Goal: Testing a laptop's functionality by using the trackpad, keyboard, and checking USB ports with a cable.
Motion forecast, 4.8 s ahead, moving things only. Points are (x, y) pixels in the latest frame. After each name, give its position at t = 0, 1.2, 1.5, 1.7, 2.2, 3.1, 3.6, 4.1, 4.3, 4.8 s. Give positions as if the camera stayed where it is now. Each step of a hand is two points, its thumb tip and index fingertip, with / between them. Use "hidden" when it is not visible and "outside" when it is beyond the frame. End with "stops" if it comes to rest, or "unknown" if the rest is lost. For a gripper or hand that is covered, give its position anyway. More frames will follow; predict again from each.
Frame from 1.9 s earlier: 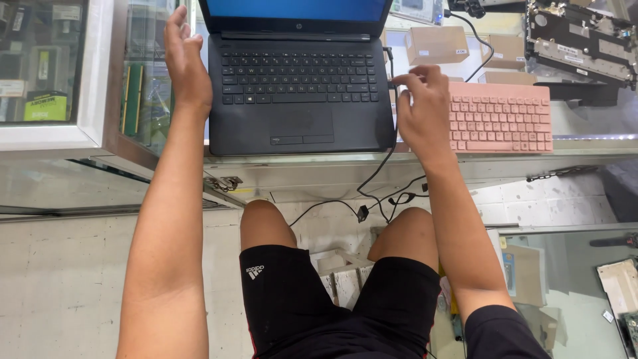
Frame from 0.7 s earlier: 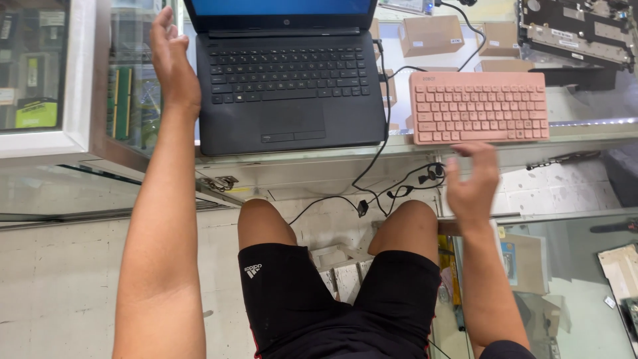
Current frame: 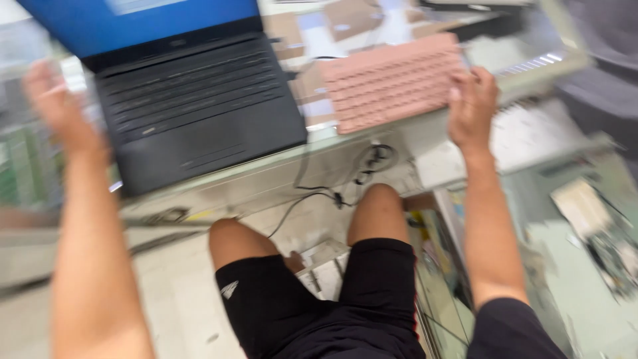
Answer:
left hand: (67, 88)/(48, 68) (75, 87)/(59, 55) (74, 86)/(59, 57) (79, 84)/(65, 60) (82, 85)/(75, 65) (80, 86)/(76, 66) unknown
right hand: (461, 91)/(462, 76) (410, 109)/(434, 76) (410, 111)/(443, 72) (370, 123)/(393, 94) (200, 171)/(199, 167) (197, 174)/(200, 149) (202, 170)/(201, 161) (200, 174)/(201, 154) (196, 176)/(201, 152) (190, 175)/(201, 150)

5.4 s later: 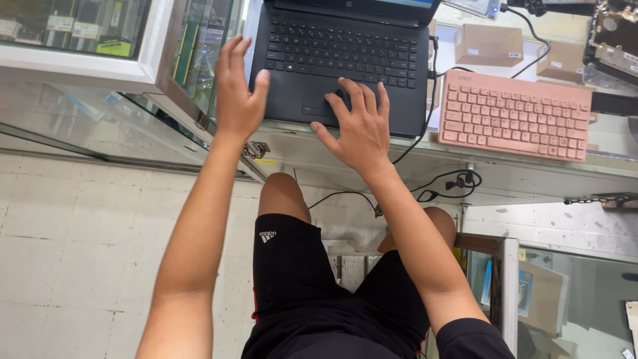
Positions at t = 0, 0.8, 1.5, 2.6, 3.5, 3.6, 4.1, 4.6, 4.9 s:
left hand: (263, 70)/(251, 39) (271, 79)/(258, 44) (307, 118)/(297, 88) (279, 136)/(254, 108) (283, 133)/(258, 107) (292, 134)/(273, 111) (328, 135)/(316, 112) (327, 141)/(313, 116) (327, 141)/(314, 115)

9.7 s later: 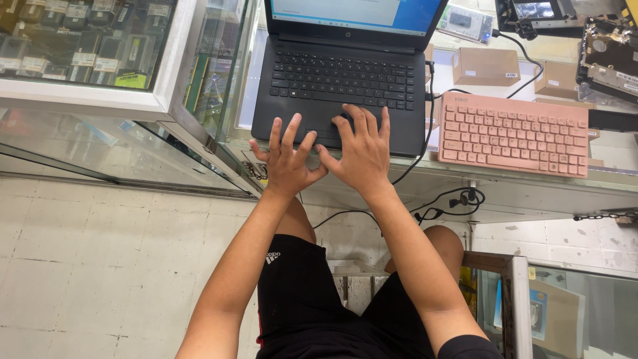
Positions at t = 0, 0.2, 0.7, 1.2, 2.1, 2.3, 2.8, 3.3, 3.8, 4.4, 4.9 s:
left hand: (320, 154)/(315, 133) (324, 158)/(312, 131) (325, 160)/(311, 132) (325, 160)/(310, 133) (321, 163)/(306, 142) (322, 164)/(306, 143) (322, 164)/(305, 143) (322, 164)/(306, 143) (323, 164)/(306, 143) (322, 165)/(305, 143) (318, 164)/(298, 145)
right hand: (319, 146)/(333, 122) (319, 145)/(327, 124) (320, 145)/(332, 124) (319, 146)/(334, 124) (321, 145)/(336, 123) (322, 147)/(336, 125) (321, 148)/(337, 125) (321, 148)/(338, 125) (321, 148)/(336, 127) (336, 164)/(351, 137) (514, 279)/(547, 269)

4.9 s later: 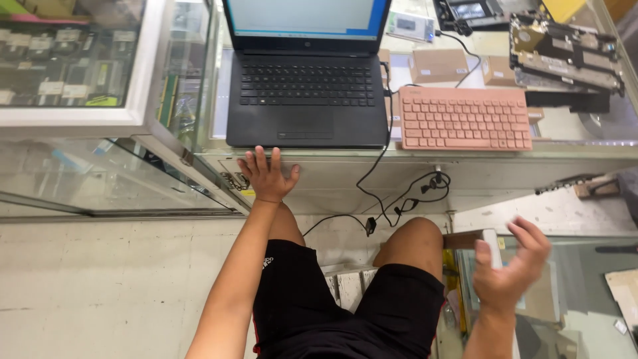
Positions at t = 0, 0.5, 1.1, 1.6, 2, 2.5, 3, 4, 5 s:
left hand: (297, 166)/(275, 149) (266, 231)/(250, 212) (238, 81)/(219, 62) (236, 79)/(223, 66) stops
right hand: (482, 239)/(509, 226) (464, 223)/(487, 208) (323, 72)/(349, 52) (324, 72)/(349, 50) (319, 83)/(341, 58) (304, 142)/(313, 121) (304, 142)/(306, 122) (304, 142)/(308, 122) (308, 145)/(311, 126)

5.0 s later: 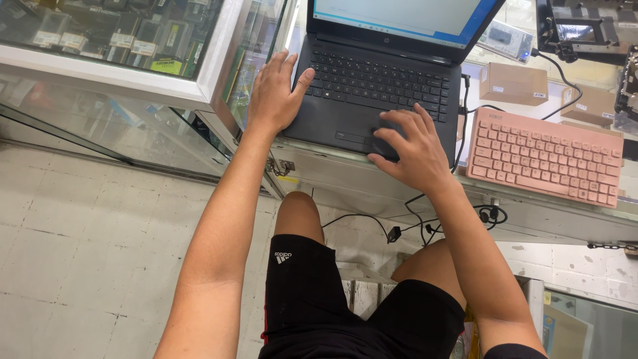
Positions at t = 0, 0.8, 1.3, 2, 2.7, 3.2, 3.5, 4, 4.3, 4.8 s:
left hand: (310, 72)/(296, 55) (312, 74)/(297, 56) (308, 69)/(294, 53) (292, 72)/(285, 59) (297, 71)/(286, 58) (304, 66)/(288, 52) stops
right hand: (369, 154)/(378, 135) (370, 152)/(369, 129) (485, 203)/(500, 186) (502, 333)/(538, 325) (361, 161)/(371, 134) (354, 147)/(372, 126) (354, 147)/(372, 125) (359, 149)/(357, 139) (359, 151)/(362, 128) (519, 127)/(508, 121)

